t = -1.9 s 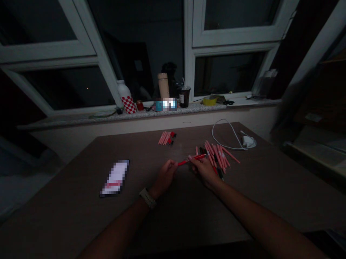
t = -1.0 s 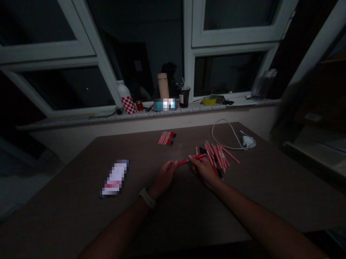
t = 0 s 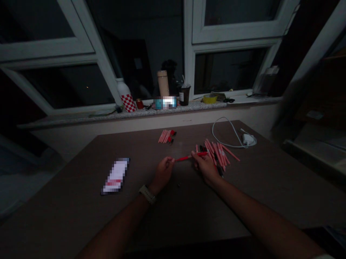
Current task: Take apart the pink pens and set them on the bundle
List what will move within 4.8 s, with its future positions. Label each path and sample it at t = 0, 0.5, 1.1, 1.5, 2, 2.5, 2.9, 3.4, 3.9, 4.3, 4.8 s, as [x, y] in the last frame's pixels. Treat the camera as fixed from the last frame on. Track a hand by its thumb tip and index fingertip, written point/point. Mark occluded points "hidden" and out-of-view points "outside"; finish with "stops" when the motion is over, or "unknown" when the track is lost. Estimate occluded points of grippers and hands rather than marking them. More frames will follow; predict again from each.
red pen barrel: [194, 156] [198, 155] [198, 155] [199, 154] [205, 152] [198, 156] [192, 158] [196, 155] stops
red rubber pen grip: [182, 159] [188, 156] [189, 157] [190, 157] [194, 156] [187, 160] [181, 163] [175, 159] [170, 161] [169, 159] [170, 162]
left hand: [175, 159]/[175, 163] [174, 160]/[175, 159] [168, 164]/[170, 162] [169, 163]/[171, 161] [174, 165]/[173, 164] [173, 164]/[172, 163] [179, 166]/[179, 163] [173, 162]/[173, 159] [170, 161]/[170, 158] [170, 160]/[172, 156] [166, 157]/[168, 154]
right hand: [193, 152]/[194, 159] [199, 148]/[199, 153] [198, 149]/[198, 153] [199, 148]/[199, 153] [205, 146]/[204, 151] unknown

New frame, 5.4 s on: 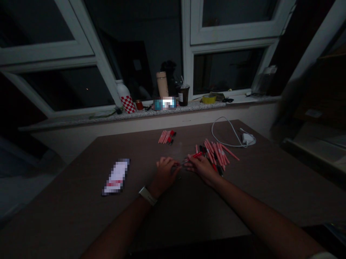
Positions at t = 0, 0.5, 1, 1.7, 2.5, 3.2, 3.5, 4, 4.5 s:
left hand: [180, 167]/[180, 166] [178, 164]/[178, 165] [178, 164]/[177, 170] [179, 164]/[179, 169] [175, 161]/[176, 170] [177, 162]/[178, 165] stops

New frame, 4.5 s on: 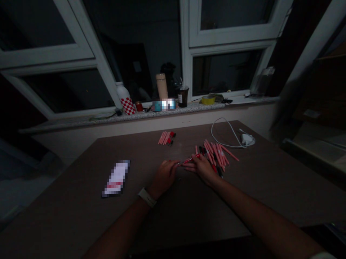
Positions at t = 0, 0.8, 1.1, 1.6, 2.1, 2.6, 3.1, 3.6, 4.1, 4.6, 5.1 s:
left hand: [176, 165]/[180, 162] [178, 170]/[178, 168] [178, 170]/[178, 168] [176, 170]/[177, 168] [177, 171]/[179, 168] [173, 171]/[174, 169] [170, 166]/[172, 165] [164, 161]/[163, 161] [164, 162]/[163, 162] [171, 164]/[171, 161] [173, 169]/[173, 169]
right hand: [191, 155]/[193, 157] [189, 158]/[191, 160] [190, 157]/[192, 159] [187, 159]/[190, 162] [186, 161]/[188, 164] [186, 161]/[189, 164] [190, 156]/[191, 159] [191, 156]/[191, 158] [192, 154]/[193, 157] stops

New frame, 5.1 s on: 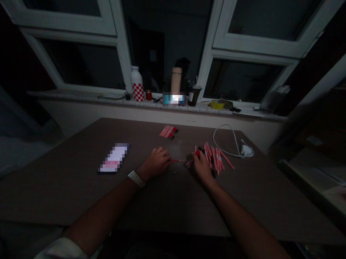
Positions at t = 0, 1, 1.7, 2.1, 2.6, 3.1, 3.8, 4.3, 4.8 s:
red pen barrel: [195, 155] [186, 161] [186, 160] [187, 160] [189, 161] [191, 154] [191, 154] [187, 157] [188, 162]
left hand: [170, 162]/[170, 161] [174, 161]/[174, 161] [174, 161]/[174, 160] [176, 163]/[177, 161] [176, 163]/[178, 161] [175, 161]/[176, 161] [174, 158]/[174, 158] [176, 162]/[175, 158] [177, 168]/[175, 160]
right hand: [192, 153]/[192, 157] [182, 162]/[182, 164] [182, 161]/[181, 162] [181, 161]/[180, 162] [181, 160]/[180, 164] [191, 150]/[185, 157] [189, 151]/[188, 156] [184, 155]/[182, 160] [182, 163]/[182, 165]

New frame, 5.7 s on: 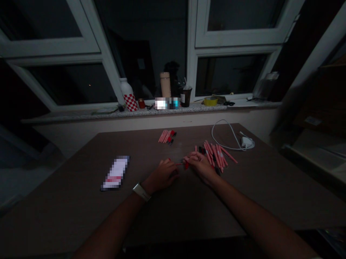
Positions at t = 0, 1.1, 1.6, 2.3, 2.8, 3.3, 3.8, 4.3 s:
red pen barrel: [187, 165] [192, 161] [192, 162] [197, 154] [197, 155] [196, 157] [190, 163] hidden
thin red ink refill: hidden [179, 164] [179, 166] [177, 156] [177, 157] [177, 158] [178, 163] [185, 153]
left hand: [179, 176]/[178, 174] [174, 167]/[174, 166] [173, 166]/[172, 165] [167, 158]/[166, 156] [168, 159]/[168, 157] [169, 159]/[168, 158] [172, 161]/[172, 161] [161, 155]/[163, 153]
right hand: [187, 159]/[190, 157] [189, 155]/[193, 155] [189, 155]/[192, 155] [192, 155]/[194, 154] [193, 157]/[193, 155] [194, 158]/[192, 156] [185, 165]/[184, 164] [186, 160]/[186, 158]

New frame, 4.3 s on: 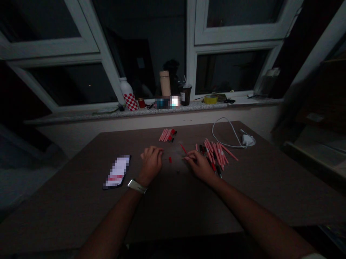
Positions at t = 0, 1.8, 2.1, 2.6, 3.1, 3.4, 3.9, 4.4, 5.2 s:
thin red ink refill: [185, 151] [183, 156] [182, 156] [181, 157] [179, 158] [178, 158] [178, 161] [178, 166] [176, 165]
left hand: [162, 154]/[163, 151] [136, 189]/[134, 188] [149, 170]/[148, 171] [169, 156]/[170, 152] [168, 158]/[170, 155] [166, 157]/[169, 155] [169, 160]/[172, 158] [173, 166]/[174, 165] [170, 162]/[170, 163]
right hand: [187, 158]/[187, 157] [187, 161]/[186, 159] [186, 161]/[185, 159] [187, 161]/[186, 159] [187, 162]/[186, 160] [187, 162]/[185, 160] [187, 164]/[184, 162] [182, 168]/[178, 167] [181, 168]/[178, 167]

